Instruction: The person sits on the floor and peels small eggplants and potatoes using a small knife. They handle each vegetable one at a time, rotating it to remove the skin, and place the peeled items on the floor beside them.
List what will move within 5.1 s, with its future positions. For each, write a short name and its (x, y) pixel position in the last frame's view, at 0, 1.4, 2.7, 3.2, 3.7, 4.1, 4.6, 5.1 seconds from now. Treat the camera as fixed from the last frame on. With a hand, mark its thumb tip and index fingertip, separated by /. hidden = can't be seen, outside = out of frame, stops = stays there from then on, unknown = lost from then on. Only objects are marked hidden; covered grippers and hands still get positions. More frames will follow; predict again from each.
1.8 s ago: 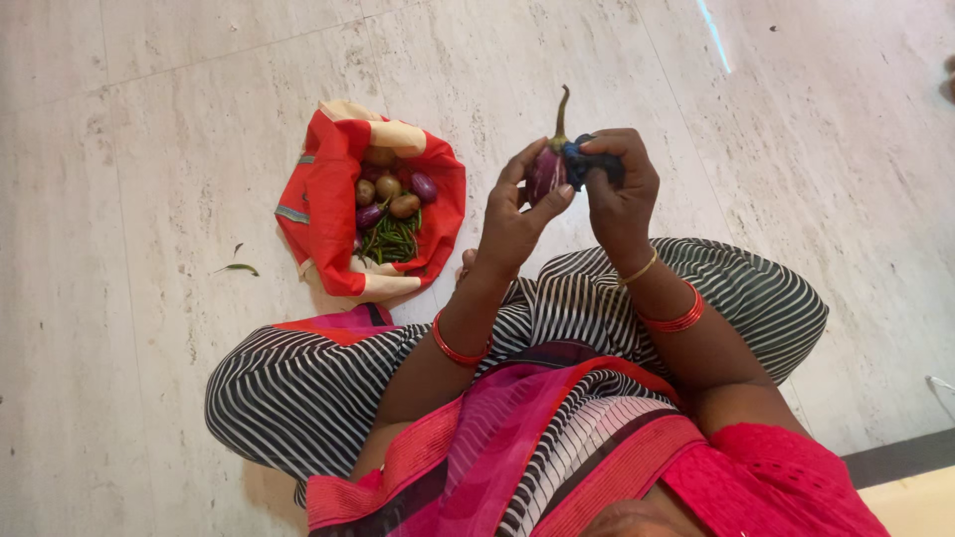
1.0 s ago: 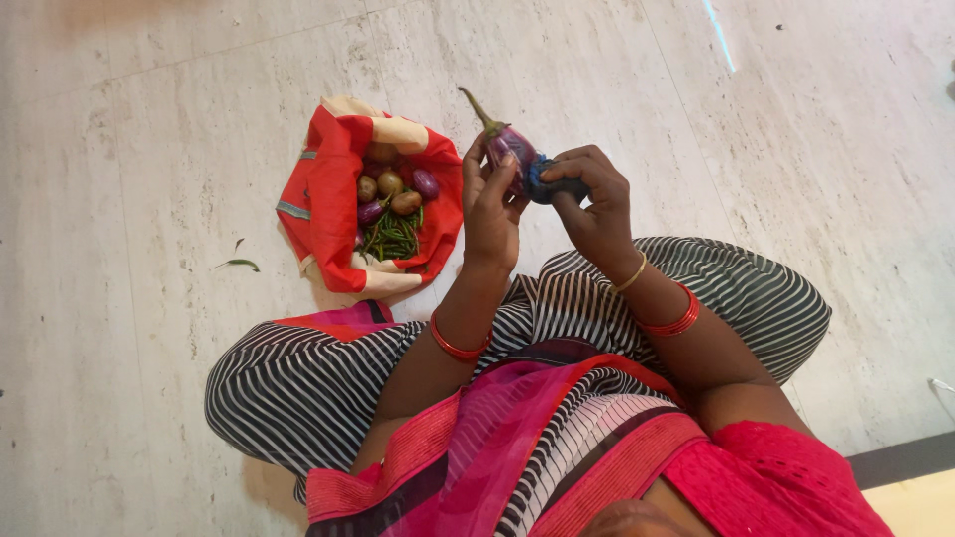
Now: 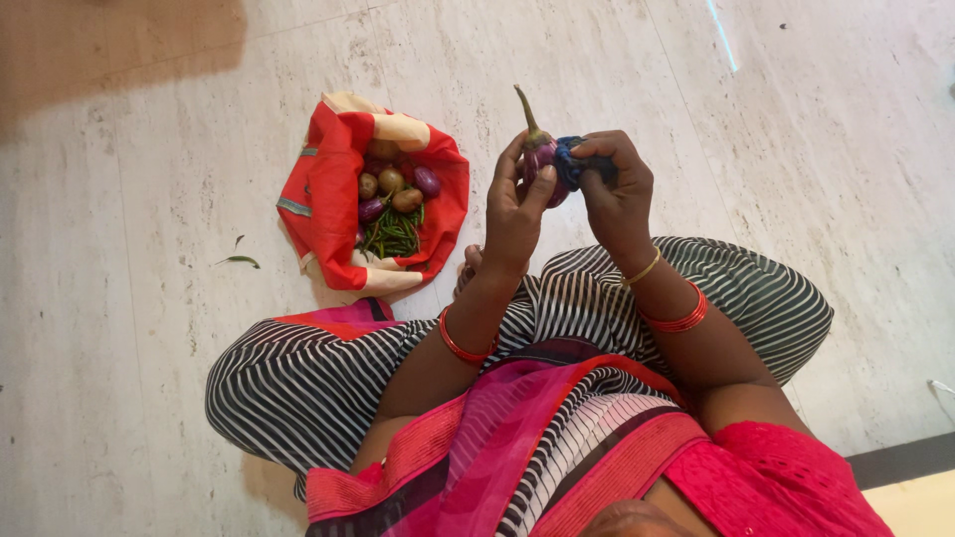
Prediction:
striped purple eggplant with long stem: (543, 166) (528, 159) (538, 163) (512, 153) (544, 159) (561, 170) (511, 150) (527, 150)
crumpled dark blue cloth: (579, 161) (564, 163) (577, 160) (553, 185) (581, 156) (590, 150) (556, 180) (571, 169)
left hand: (548, 168)/(531, 132) (539, 161)/(517, 127) (547, 159)/(542, 138) (506, 143)/(497, 138) (548, 157)/(537, 136) (558, 162)/(557, 143) (494, 147)/(493, 129) (542, 155)/(523, 121)
right hand: (587, 173)/(579, 153) (562, 171)/(558, 163) (564, 167)/(569, 154) (537, 194)/(544, 179) (577, 159)/(576, 144) (588, 149)/(581, 136) (549, 181)/(545, 169) (564, 169)/(563, 157)

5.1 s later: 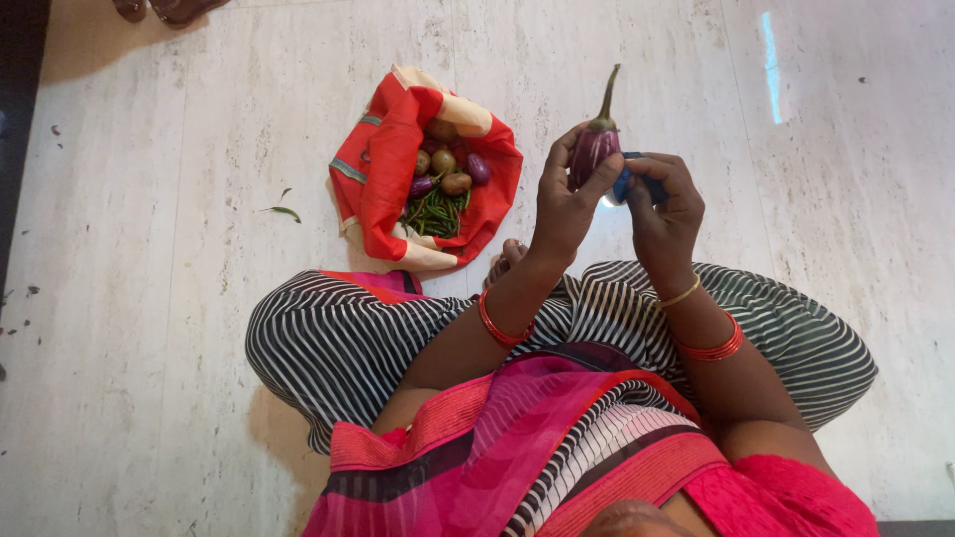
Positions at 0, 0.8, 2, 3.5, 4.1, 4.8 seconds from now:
striped purple eggplant with long stem: (595, 154) (612, 169) (578, 152) (586, 163) (614, 175) (577, 158)
crumpled dark blue cloth: (636, 179) (654, 162) (623, 184) (629, 179) (658, 166) (620, 185)
left hand: (612, 160)/(595, 125) (632, 175)/(618, 139) (567, 145)/(556, 129) (583, 152)/(578, 141) (632, 178)/(619, 149) (560, 149)/(558, 139)
right hand: (628, 179)/(630, 166) (644, 170)/(650, 144) (610, 186)/(610, 167) (618, 183)/(621, 168) (649, 164)/(651, 152) (607, 187)/(610, 171)

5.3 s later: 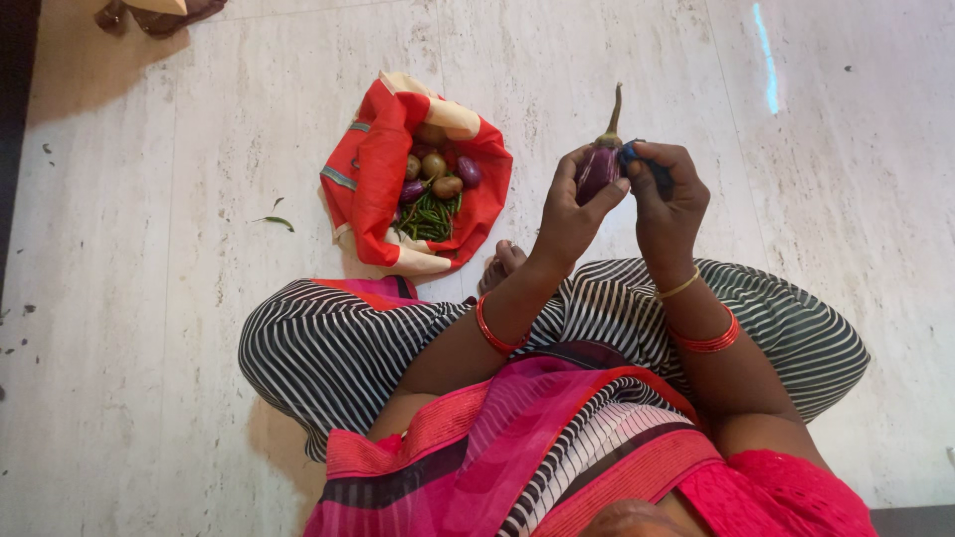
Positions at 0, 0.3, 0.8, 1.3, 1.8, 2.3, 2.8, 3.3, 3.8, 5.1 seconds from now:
striped purple eggplant with long stem: (600, 172) (605, 173) (573, 150) (580, 153) (606, 168) (565, 156) (580, 161) (609, 174) (564, 152) (609, 171)
crumpled dark blue cloth: (642, 166) (650, 162) (619, 175) (626, 171) (649, 158) (616, 176) (626, 176) (653, 162) (608, 183) (652, 159)
left hand: (622, 181)/(604, 147) (628, 185)/(606, 149) (569, 152)/(551, 134) (567, 151)/(561, 132) (621, 180)/(601, 143) (572, 155)/(549, 137) (588, 159)/(576, 140) (624, 185)/(601, 151) (564, 154)/(549, 132) (618, 187)/(602, 141)
right hand: (635, 163)/(637, 150) (641, 159)/(644, 146) (608, 177)/(609, 162) (617, 172)/(618, 157) (642, 157)/(643, 140) (605, 177)/(602, 161) (613, 175)/(613, 159) (643, 160)/(643, 143) (596, 186)/(598, 169) (644, 157)/(644, 140)

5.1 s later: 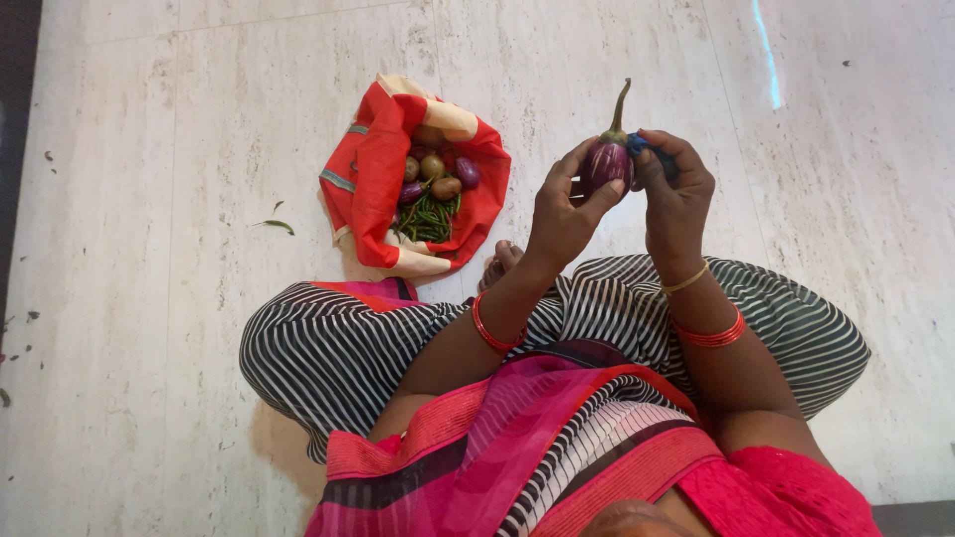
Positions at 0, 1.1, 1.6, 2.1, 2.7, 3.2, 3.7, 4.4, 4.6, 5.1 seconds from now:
striped purple eggplant with long stem: (607, 169) (595, 155) (606, 167) (565, 153) (605, 170) (568, 156) (567, 156) (600, 168) (578, 157) (562, 149)
crumpled dark blue cloth: (651, 155) (641, 162) (650, 155) (614, 176) (643, 156) (616, 168) (614, 175) (637, 153) (623, 162) (606, 177)
left hand: (617, 184)/(600, 138) (612, 169)/(588, 129) (619, 179)/(596, 137) (579, 155)/(557, 123) (620, 186)/(595, 136) (568, 159)/(550, 130) (573, 155)/(560, 124) (597, 166)/(577, 139) (567, 155)/(558, 137) (574, 152)/(552, 131)
right hand: (642, 153)/(642, 136) (633, 159)/(632, 145) (642, 151)/(642, 134) (603, 176)/(601, 160) (638, 154)/(637, 137) (609, 169)/(607, 153) (604, 174)/(602, 158) (631, 154)/(629, 136) (617, 162)/(616, 144) (597, 178)/(595, 163)

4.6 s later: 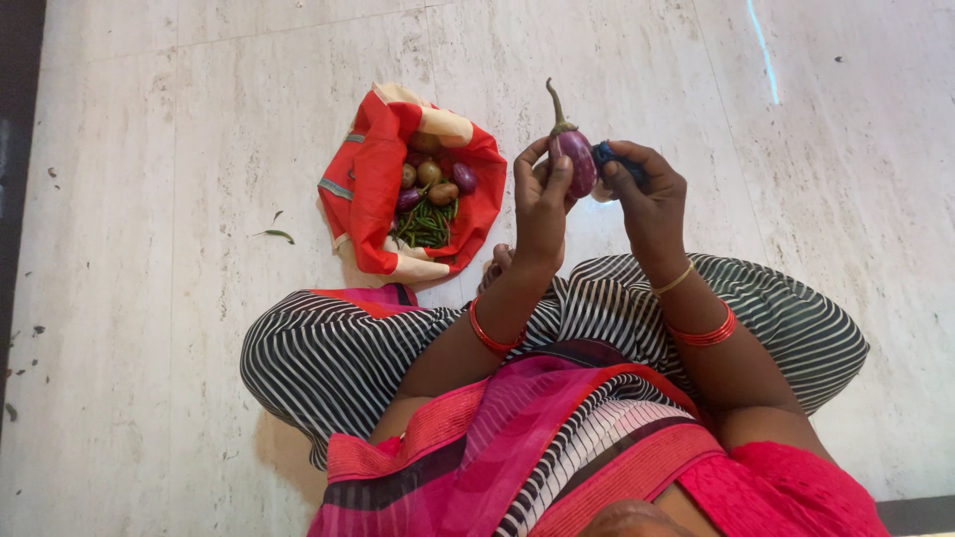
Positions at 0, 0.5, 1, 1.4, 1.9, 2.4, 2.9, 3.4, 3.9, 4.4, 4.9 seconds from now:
striped purple eggplant with long stem: (571, 161) (555, 153) (581, 156) (609, 177) (560, 155) (555, 159) (597, 179) (574, 173) (543, 160) stops
crumpled dark blue cloth: (616, 164) (600, 180) (627, 165) (646, 150) (609, 171) (606, 178) (634, 161) (614, 166) (596, 185) (599, 174) (584, 159)
left hand: (560, 159)/(552, 141) (567, 156)/(545, 136) (598, 171)/(577, 133) (626, 195)/(609, 151) (566, 162)/(543, 124) (572, 158)/(553, 131) (618, 191)/(600, 145) (591, 170)/(558, 144) (561, 152)/(531, 139) (565, 157)/(546, 142) (545, 143)/(551, 138)
right hand: (610, 165)/(608, 147) (591, 181)/(589, 166) (620, 164)/(619, 146) (640, 150)/(639, 133) (602, 171)/(598, 156) (596, 177)/(592, 163) (624, 160)/(620, 143) (609, 169)/(604, 151) (584, 186)/(580, 170) (589, 172)/(586, 157) (560, 179)/(573, 137)

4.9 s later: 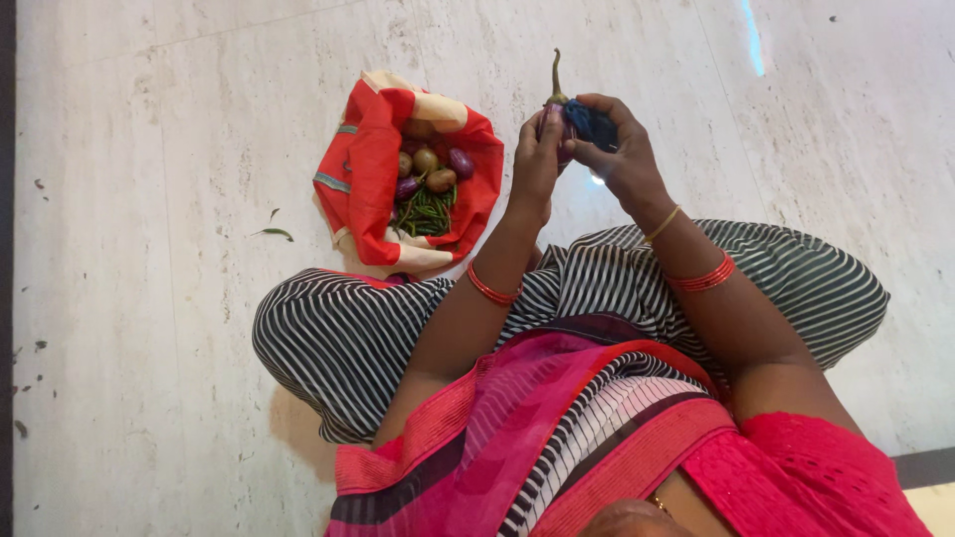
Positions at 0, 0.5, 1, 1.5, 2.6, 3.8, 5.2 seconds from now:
striped purple eggplant with long stem: (557, 131) (561, 152) (566, 156) hidden (578, 177) stops
crumpled dark blue cloth: (591, 125) (572, 141) (573, 141) hidden (587, 104) (556, 113) (545, 127)
small purple eggplant: (407, 188) (407, 188) hidden hidden (552, 113) (525, 104) (510, 105)
left hand: (550, 114)/(555, 110) (468, 96)/(456, 92) (455, 178)/(418, 158) (450, 185)/(405, 162) (562, 126)/(550, 86) (527, 103)/(516, 80) (507, 102)/(500, 87)
right hand: (568, 148)/(579, 104) (551, 170)/(565, 131) (553, 159)/(555, 142) (551, 149)/(552, 145) (586, 106)/(584, 60) (557, 124)/(553, 106) (547, 142)/(540, 125)

